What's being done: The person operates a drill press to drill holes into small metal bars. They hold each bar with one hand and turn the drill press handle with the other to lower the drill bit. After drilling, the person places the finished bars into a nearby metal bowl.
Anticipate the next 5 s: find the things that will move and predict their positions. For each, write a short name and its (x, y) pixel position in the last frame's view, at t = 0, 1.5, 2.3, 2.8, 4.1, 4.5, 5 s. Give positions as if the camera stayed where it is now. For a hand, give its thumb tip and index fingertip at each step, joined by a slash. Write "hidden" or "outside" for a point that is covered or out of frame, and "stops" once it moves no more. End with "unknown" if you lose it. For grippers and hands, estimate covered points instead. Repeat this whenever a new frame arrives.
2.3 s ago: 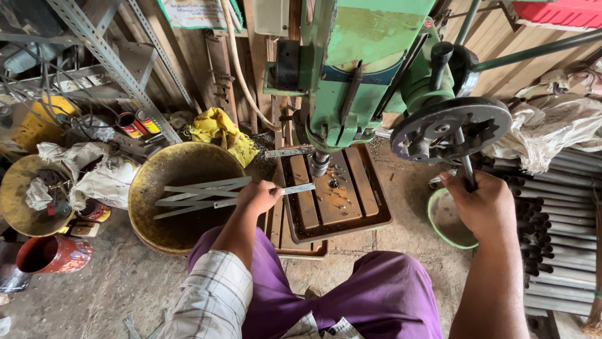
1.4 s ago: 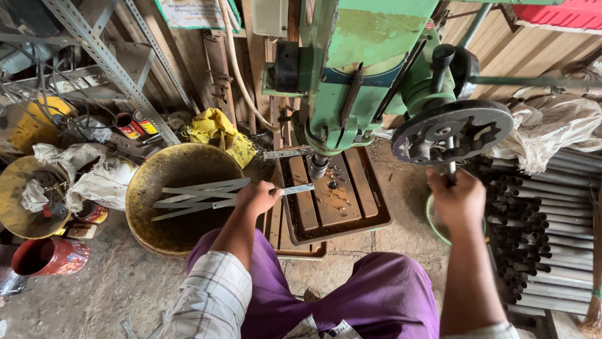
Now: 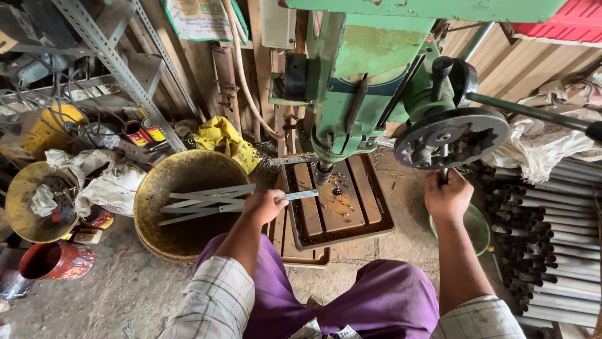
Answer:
drill press feed handle: (443, 162) (467, 167) (476, 181) (465, 166) (458, 167) (450, 165) (449, 161)
flat metal bar: (206, 198) (206, 198) (224, 194) (270, 201) stops
left hand: (287, 202)/(284, 197) (196, 231)/(187, 226) (238, 190)/(247, 190) (295, 196)/(286, 193) (294, 194)/(288, 190) (294, 195)/(287, 190) (290, 200)/(280, 194)
right hand: (434, 169)/(439, 185) (445, 185)/(459, 197) (446, 193)/(462, 200) (443, 184)/(460, 196) (435, 180)/(449, 195) (434, 173)/(445, 193) (436, 171)/(441, 184)

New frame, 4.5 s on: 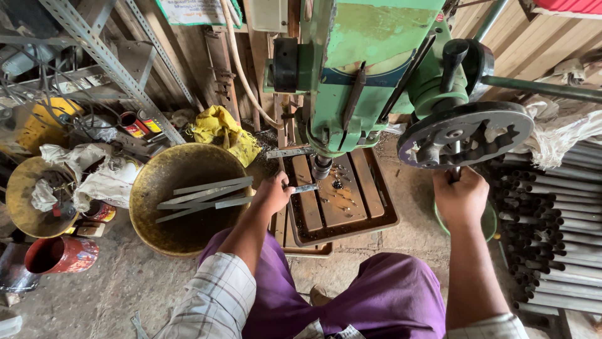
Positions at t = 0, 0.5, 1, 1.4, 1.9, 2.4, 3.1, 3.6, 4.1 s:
drill press feed handle: (456, 158) (456, 155) (452, 154) (449, 154) (447, 155) (440, 158) (475, 153) (473, 152) (472, 158)
flat metal bar: (267, 196) (269, 196) (267, 195) (265, 196) (264, 195) (263, 196) (262, 199) (263, 178) (265, 201)
left hand: (293, 190)/(286, 185) (288, 194)/(278, 189) (284, 196)/(276, 190) (282, 196)/(274, 192) (282, 196)/(274, 192) (282, 196)/(273, 194) (268, 200)/(272, 199) (263, 172)/(270, 181) (287, 196)/(275, 192)
right hand: (439, 167)/(450, 188) (442, 165)/(446, 179) (439, 163)/(439, 172) (437, 161)/(440, 176) (435, 162)/(439, 176) (429, 159)/(433, 172) (455, 179)/(475, 191) (452, 179)/(470, 190) (450, 179)/(467, 191)

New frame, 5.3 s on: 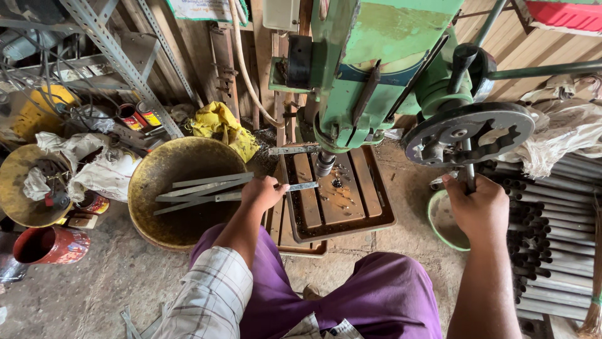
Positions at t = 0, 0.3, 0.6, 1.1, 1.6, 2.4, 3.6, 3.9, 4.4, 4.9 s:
drill press feed handle: (468, 162) (456, 159) (452, 157) (450, 156) (449, 157) (446, 160) (477, 154) (489, 164) (483, 179) (471, 162)
flat metal bar: (213, 180) (213, 180) (213, 180) (213, 180) (213, 180) (213, 180) (213, 180) (213, 180) (206, 180) (265, 191)
left hand: (289, 186)/(277, 186) (289, 187)/(276, 185) (287, 189)/(281, 187) (283, 193)/(275, 190) (283, 193)/(275, 190) (282, 193)/(276, 192) (188, 244)/(180, 243) (213, 205)/(208, 196) (217, 179)/(219, 178) (288, 186)/(280, 189)
right hand: (446, 178)/(461, 198) (440, 170)/(445, 189) (438, 166)/(444, 183) (436, 165)/(440, 180) (436, 165)/(439, 178) (437, 166)/(438, 181) (455, 177)/(470, 193) (462, 183)/(471, 199) (456, 185)/(470, 197) (446, 181)/(464, 190)

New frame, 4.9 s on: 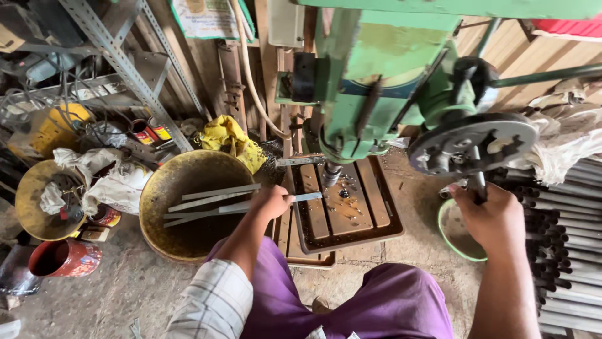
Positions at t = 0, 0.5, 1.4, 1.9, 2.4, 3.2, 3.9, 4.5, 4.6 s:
drill press feed handle: (477, 169) (473, 166) (472, 169) (471, 168) (460, 166) (455, 162) (452, 166) stops
right hand: (453, 190)/(471, 199) (449, 186)/(468, 202) (448, 185)/(465, 202) (447, 184)/(463, 202) (448, 176)/(455, 194) (445, 172)/(448, 183) (442, 169)/(443, 184) stops

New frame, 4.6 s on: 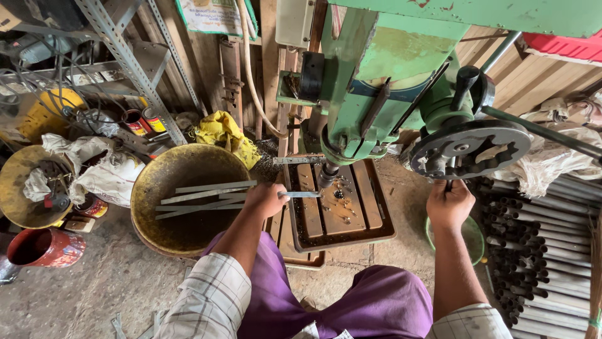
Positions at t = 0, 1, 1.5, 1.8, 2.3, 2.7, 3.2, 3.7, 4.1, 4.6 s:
drill press feed handle: (450, 172) (479, 166) (477, 166) (477, 168) (476, 174) (476, 174) (475, 173) (474, 174) (471, 173) (460, 169)
flat metal bar: (270, 195) (269, 200) (264, 179) (271, 179) (272, 187) (272, 193) stops
left hand: (287, 198)/(285, 196) (275, 203)/(274, 200) (274, 171)/(278, 175) (279, 166)/(277, 183) (292, 188)/(294, 181) (291, 195)/(291, 188) stops
right hand: (441, 174)/(441, 187) (460, 187)/(471, 200) (459, 188)/(472, 201) (457, 188)/(469, 200) (454, 189)/(468, 204) (454, 190)/(467, 202) (453, 189)/(465, 203) (452, 189)/(467, 207) (450, 186)/(464, 207) (450, 176)/(453, 193)

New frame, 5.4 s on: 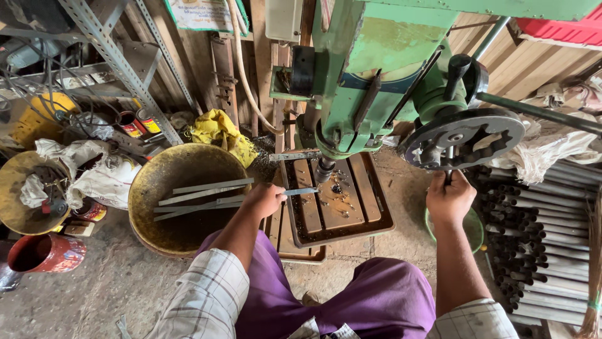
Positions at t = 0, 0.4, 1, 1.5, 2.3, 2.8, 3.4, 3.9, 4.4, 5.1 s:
drill press feed handle: (449, 163) (447, 163) (439, 166) (477, 162) (495, 160) (487, 180) (476, 166) (473, 163) (470, 164) (457, 163)
flat metal bar: (213, 186) (213, 186) (213, 186) (213, 186) (213, 186) (209, 186) (259, 194) (273, 193) stops
left hand: (285, 197)/(285, 195) (284, 196)/(284, 195) (284, 195)/(284, 192) (281, 195)/(281, 193) (192, 231)/(188, 233) (219, 187)/(221, 186) (281, 192)/(277, 198) (296, 188)/(287, 193) stops
right hand: (441, 168)/(441, 183) (440, 168)/(440, 182) (432, 163)/(433, 175) (468, 180)/(478, 189) (473, 183)/(485, 199) (461, 187)/(476, 203) (454, 187)/(475, 201) (450, 186)/(472, 203) (448, 184)/(467, 202) (442, 171)/(450, 190)

